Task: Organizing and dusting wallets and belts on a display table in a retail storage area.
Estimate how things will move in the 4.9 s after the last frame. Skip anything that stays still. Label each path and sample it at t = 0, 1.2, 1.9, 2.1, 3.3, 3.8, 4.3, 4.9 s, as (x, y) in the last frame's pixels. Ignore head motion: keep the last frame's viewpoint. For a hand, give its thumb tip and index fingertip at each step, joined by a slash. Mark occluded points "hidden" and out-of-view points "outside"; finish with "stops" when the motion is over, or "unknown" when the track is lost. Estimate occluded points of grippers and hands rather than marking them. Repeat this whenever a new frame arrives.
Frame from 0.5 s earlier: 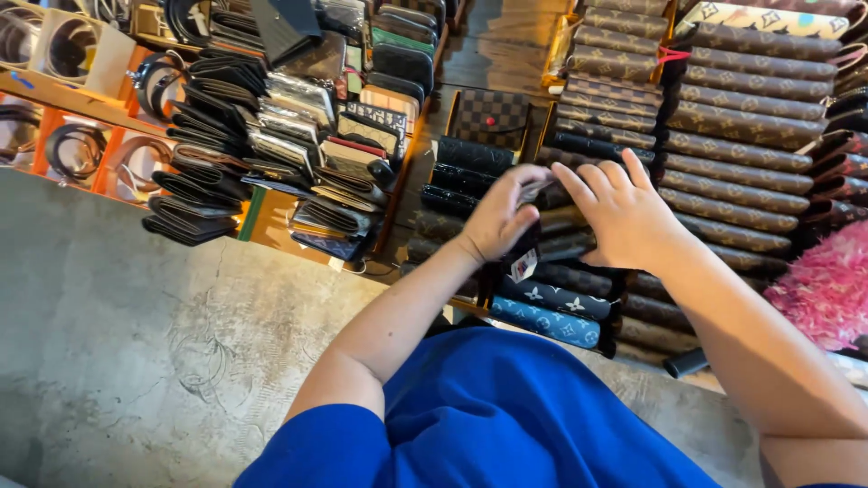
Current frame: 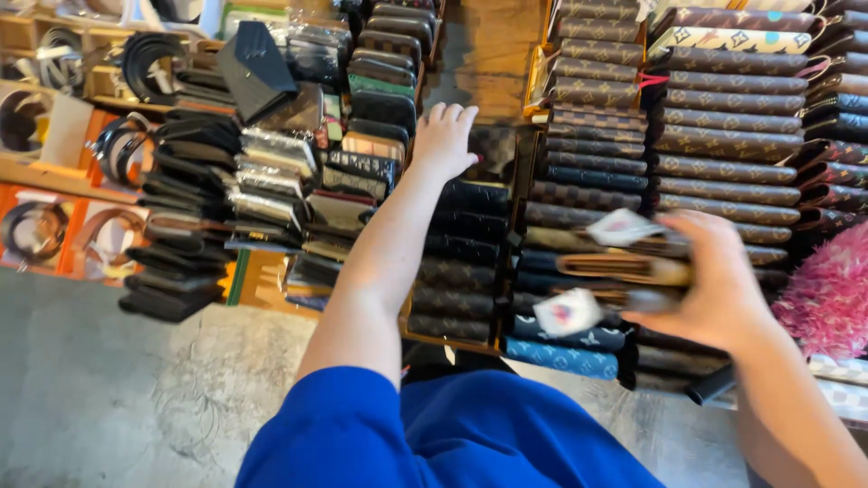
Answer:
brown checkered wallet with red snap: (486, 150) (461, 48) (432, 63) (440, 59) (453, 81) (455, 73) (453, 61) (332, 119)
bunch of three brown and tan monogram wallets: (624, 266) (460, 150) (468, 148) (463, 146) (491, 158) (470, 157) (503, 142) (503, 142)
left hand: (471, 158)/(471, 107) (451, 59)/(449, 30) (424, 79)/(413, 46) (435, 72)/(427, 48) (450, 91)/(435, 68) (453, 87)/(439, 57) (444, 77)/(430, 49) (317, 141)/(301, 113)
right hand: (636, 312)/(664, 220) (465, 181)/(472, 112) (479, 180)/(467, 105) (478, 174)/(463, 102) (522, 123)/(535, 102) (480, 143)/(499, 105) (446, 160)/(491, 120) (434, 293)/(472, 236)

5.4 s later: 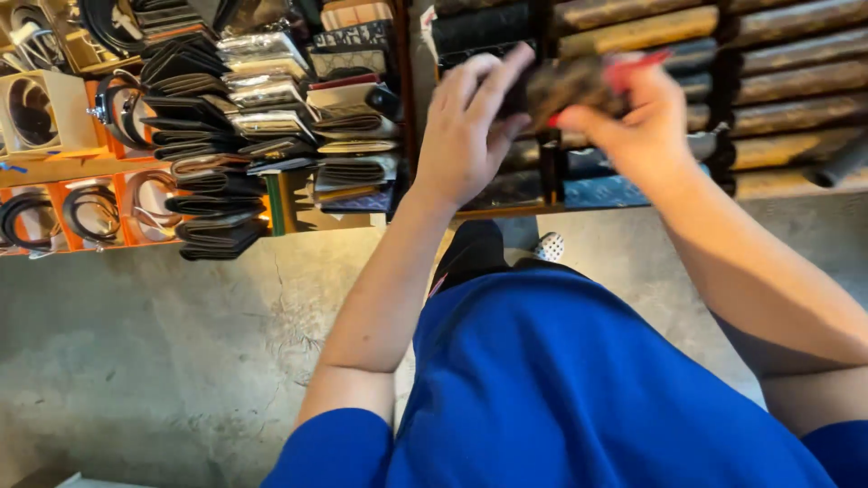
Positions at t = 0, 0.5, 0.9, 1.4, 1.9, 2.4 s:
brown checkered wallet with red snap: (576, 88) (750, 81) (700, 88) (683, 43) (710, 36) (680, 14)
left hand: (528, 131)/(524, 65) (528, 208)/(537, 127) (534, 118)/(490, 59) (454, 54)/(442, 40) (454, 71)/(447, 78) (464, 88)/(447, 53)
right hand: (572, 121)/(594, 88) (789, 94)/(767, 86) (732, 91)/(726, 89) (709, 35)/(712, 36) (709, 46)/outside (491, 140)/(482, 48)

